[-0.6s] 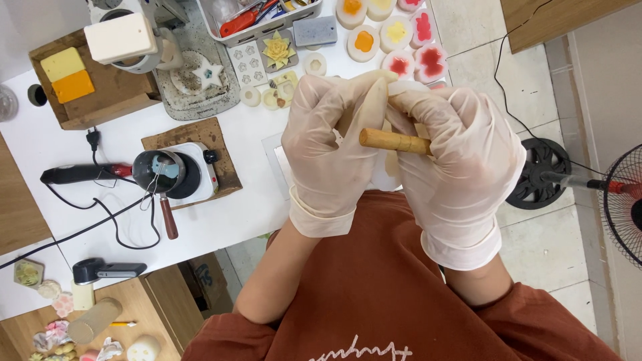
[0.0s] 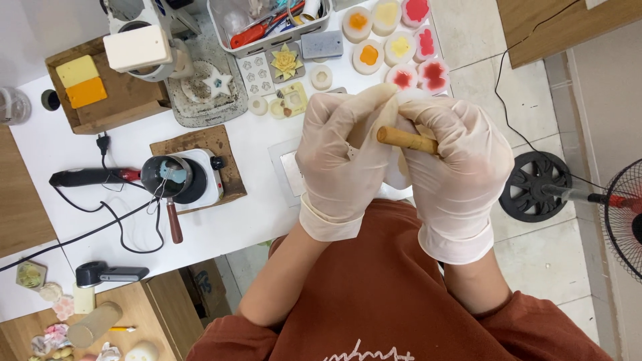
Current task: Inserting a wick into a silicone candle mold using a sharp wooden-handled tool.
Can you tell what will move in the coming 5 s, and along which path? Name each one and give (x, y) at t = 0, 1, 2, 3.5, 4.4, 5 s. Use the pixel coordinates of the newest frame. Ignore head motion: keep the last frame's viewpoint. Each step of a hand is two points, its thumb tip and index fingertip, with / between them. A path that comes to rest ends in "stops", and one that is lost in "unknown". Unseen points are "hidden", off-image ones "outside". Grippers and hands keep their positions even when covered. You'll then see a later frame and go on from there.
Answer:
translucent white silicone candle mold: (399, 150) (389, 162) (413, 171) (461, 226) (455, 220) (424, 190)
wooden-handled awl: (409, 140) (395, 146) (470, 251) (528, 316) (538, 284) (510, 267)
left hand: (392, 114)/(381, 93) (378, 109)/(371, 97) (424, 191)/(425, 157) (496, 262)/(490, 222) (504, 289)/(494, 190) (491, 235)/(419, 157)
right hand: (387, 126)/(403, 107) (393, 128)/(400, 110) (412, 170)/(444, 177) (467, 203)/(493, 183) (460, 203)/(485, 178) (426, 201)/(460, 162)

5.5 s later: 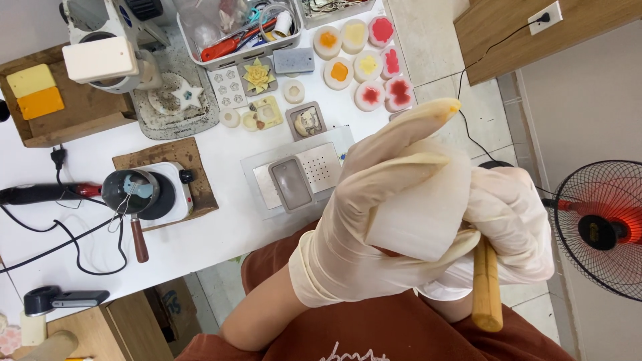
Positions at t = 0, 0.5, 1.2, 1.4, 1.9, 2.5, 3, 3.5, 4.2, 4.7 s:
translucent white silicone candle mold: (421, 206) (436, 230) (421, 223) (420, 218) (408, 203) (406, 200) (391, 198) (392, 190) (381, 180) (392, 190)
wooden-handled awl: (485, 279) (513, 302) (517, 267) (509, 267) (465, 284) (489, 255) (463, 260) (473, 234) (453, 244) (466, 252)
left hand: (474, 240)/(421, 170) (443, 285)/(447, 203) (430, 244)/(435, 212) (430, 236)/(422, 203) (402, 207)/(407, 182) (414, 209)/(410, 184) (396, 195)/(405, 177) (395, 190)/(396, 169) (385, 182)/(381, 165) (396, 194)/(404, 174)
right hand: (417, 217)/(456, 173) (433, 224)/(467, 208) (426, 212)/(447, 202) (417, 201)/(443, 190) (426, 198)/(434, 178) (411, 178)/(436, 184) (404, 172)/(426, 178) (400, 171)/(422, 180) (397, 176)/(410, 180) (395, 174)/(411, 184)

